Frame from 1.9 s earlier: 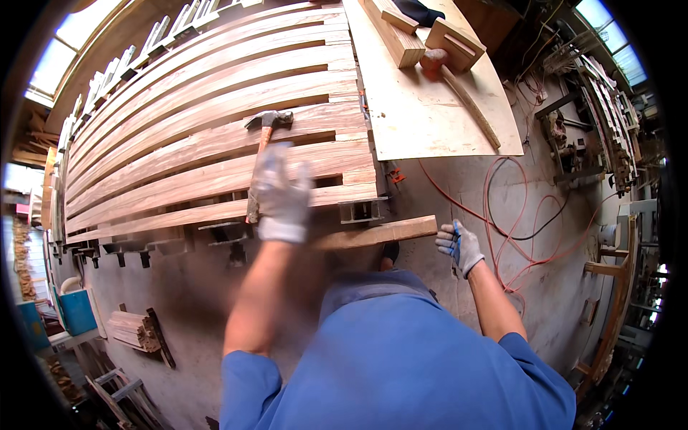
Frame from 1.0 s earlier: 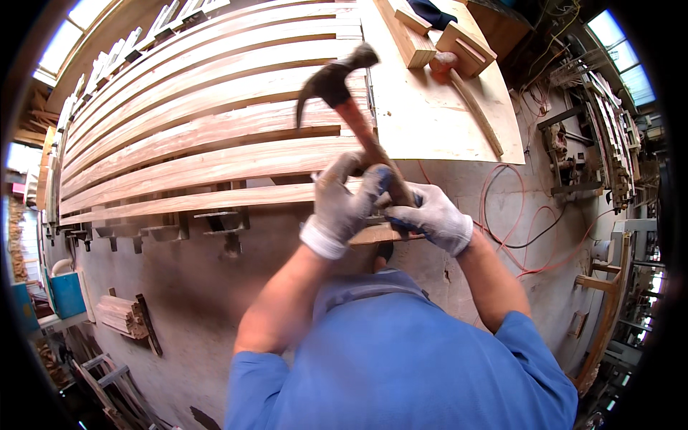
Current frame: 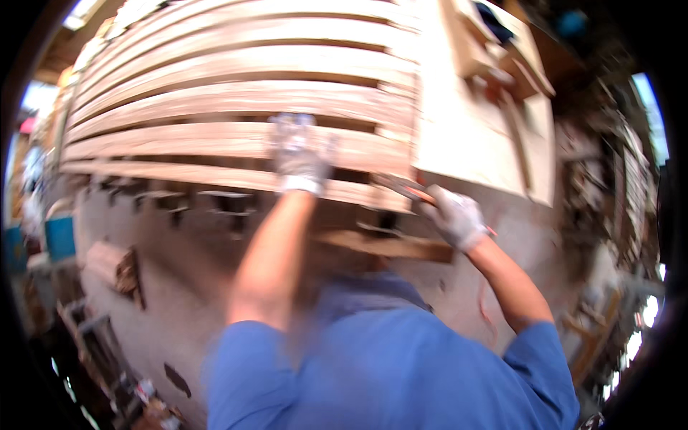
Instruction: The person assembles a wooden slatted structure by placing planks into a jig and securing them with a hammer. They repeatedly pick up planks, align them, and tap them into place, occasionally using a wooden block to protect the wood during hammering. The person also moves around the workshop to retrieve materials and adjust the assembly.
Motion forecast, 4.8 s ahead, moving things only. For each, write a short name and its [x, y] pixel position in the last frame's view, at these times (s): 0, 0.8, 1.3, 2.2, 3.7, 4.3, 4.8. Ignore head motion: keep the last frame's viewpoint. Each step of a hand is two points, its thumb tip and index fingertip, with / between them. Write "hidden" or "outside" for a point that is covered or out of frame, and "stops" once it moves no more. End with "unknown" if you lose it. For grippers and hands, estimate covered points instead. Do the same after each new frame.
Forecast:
claw hammer with orange handle: [423, 197] [433, 200] [438, 197] [436, 194] [450, 177] [457, 174] [450, 165]
right hand: [425, 206]/[434, 202] [439, 214]/[452, 213] [440, 212]/[452, 210] [436, 211]/[450, 210] [449, 195]/[460, 199] [458, 195]/[468, 205] [449, 181]/[462, 186]

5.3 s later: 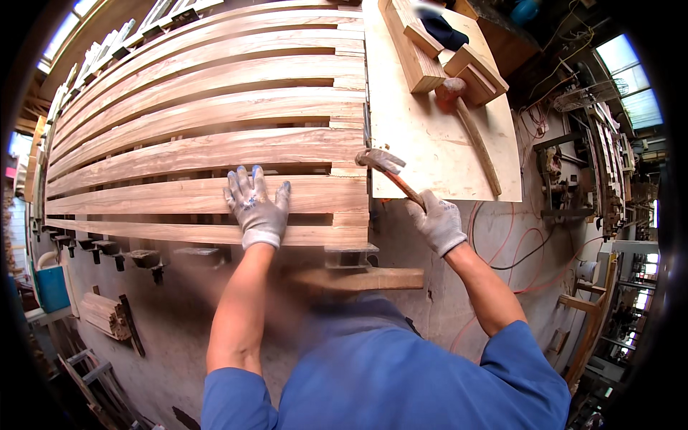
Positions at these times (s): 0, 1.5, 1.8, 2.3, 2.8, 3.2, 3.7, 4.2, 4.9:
claw hammer with orange handle: [403, 186] [378, 124] [372, 126] [391, 135] [428, 143] [425, 146] [387, 208] [389, 217] [388, 221]
right hand: [408, 204]/[421, 205] [383, 138]/[400, 146] [380, 141]/[395, 146] [393, 147]/[409, 153] [433, 157]/[445, 161] [429, 160]/[437, 162] [390, 224]/[404, 223] [392, 234]/[406, 230] [393, 237]/[411, 232]

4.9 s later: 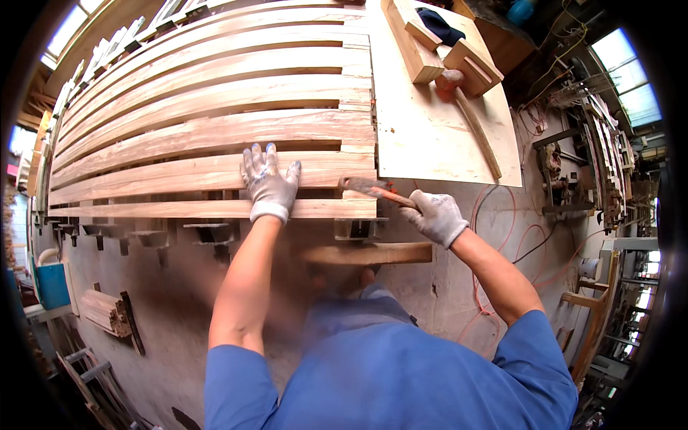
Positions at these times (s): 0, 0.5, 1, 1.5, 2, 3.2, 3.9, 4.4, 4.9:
claw hammer with orange handle: [394, 198] [412, 176] [431, 148] stops
wooden lever bar for clamps: [367, 254] [367, 254] [366, 254] [351, 257] [343, 256] [341, 259] [341, 262] [347, 264] [350, 266]
left hand: [296, 165]/[269, 146] [301, 264]/[295, 256] [304, 269]/[287, 240] [304, 266]/[293, 251] [297, 280]/[288, 255] [307, 256]/[303, 241] [306, 259]/[307, 248] [317, 266]/[315, 255] [354, 273]/[348, 258]
right hand: [400, 212]/[418, 208] [417, 192]/[432, 194] [407, 186]/[417, 172] [396, 270]/[399, 253] [388, 267]/[391, 251] [388, 237]/[389, 239] [388, 233]/[384, 239] [368, 240]/[366, 245] [348, 237]/[345, 245]

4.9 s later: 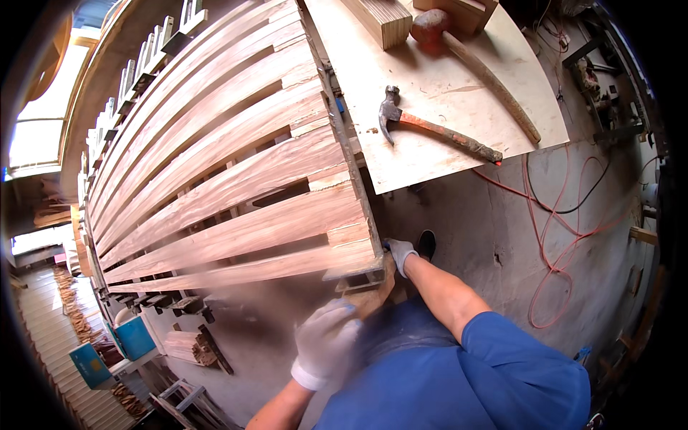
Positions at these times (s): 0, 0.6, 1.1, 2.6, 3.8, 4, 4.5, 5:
wooden lever bar for clamps: [371, 297] [377, 289] [374, 296] [374, 303] [388, 279] [361, 309] [382, 285] [394, 276]
left hand: [358, 327]/[351, 309] [362, 326]/[367, 311] [369, 328]/[374, 315] [439, 301]/[444, 288] [457, 277]/[452, 260] [427, 302]/[417, 278] [358, 290]/[344, 273] [367, 276]/[367, 262]
right hand: [382, 239]/[382, 248] [383, 245]/[367, 245] [378, 251]/[367, 256] [336, 260]/[327, 264] [442, 240]/[436, 246] [459, 242]/[455, 244] [404, 295]/[416, 276] [434, 266]/[440, 263]

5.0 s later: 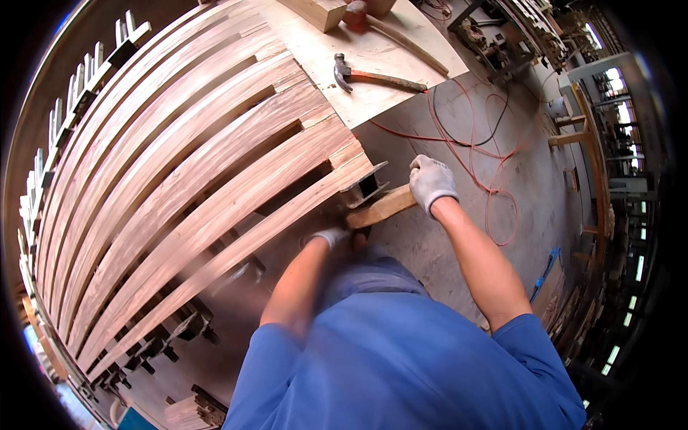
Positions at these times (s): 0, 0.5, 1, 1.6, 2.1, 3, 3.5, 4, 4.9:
wooden lever bar for clamps: [378, 209] [378, 211] [373, 205] [374, 206] [384, 245] [300, 380] [247, 401] [210, 415] [148, 418]
left hand: [349, 230]/[342, 220] [342, 232]/[340, 224] [330, 242]/[329, 242] [333, 240]/[328, 240] [343, 273]/[341, 265] [323, 379]/[315, 376] [284, 393]/[275, 392] [246, 407]/[241, 409] [172, 421]/[168, 420]
right hand: [414, 168]/[416, 169] [409, 167]/[416, 174] [410, 162]/[414, 166] [409, 162]/[413, 165] [405, 214]/[416, 212] [278, 392]/[268, 381] [214, 416]/[207, 406] [180, 428]/[176, 420] [126, 418]/[123, 411]

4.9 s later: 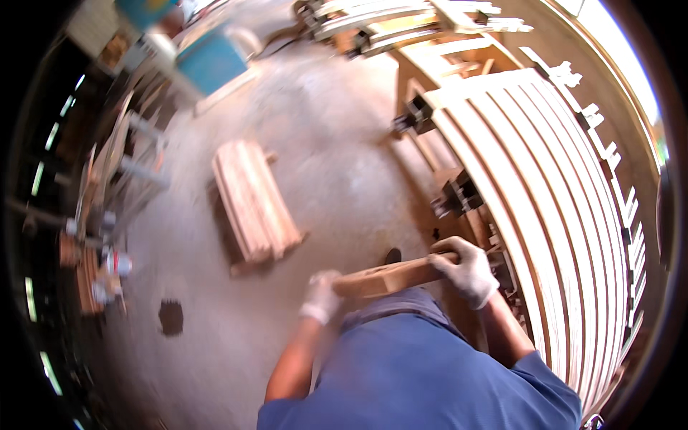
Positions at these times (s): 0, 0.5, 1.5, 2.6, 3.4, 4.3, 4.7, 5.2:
wooden lever bar for clamps: [387, 278] [381, 198] [386, 147] [391, 143] [384, 151] [379, 146] [376, 151] [386, 150]
left hand: [343, 293]/[343, 281] [334, 212]/[338, 198] [361, 116]/[367, 116] [368, 111]/[380, 112] [374, 108]/[382, 107] [377, 102]/[378, 108] [376, 102]/[378, 105] [367, 104]/[366, 118]
right hand: [433, 259]/[439, 250] [423, 183]/[433, 182] [391, 178]/[412, 184] [409, 186]/[418, 181] [425, 200]/[417, 211] [427, 203]/[417, 205] [415, 201]/[405, 207] [369, 234]/[357, 233]

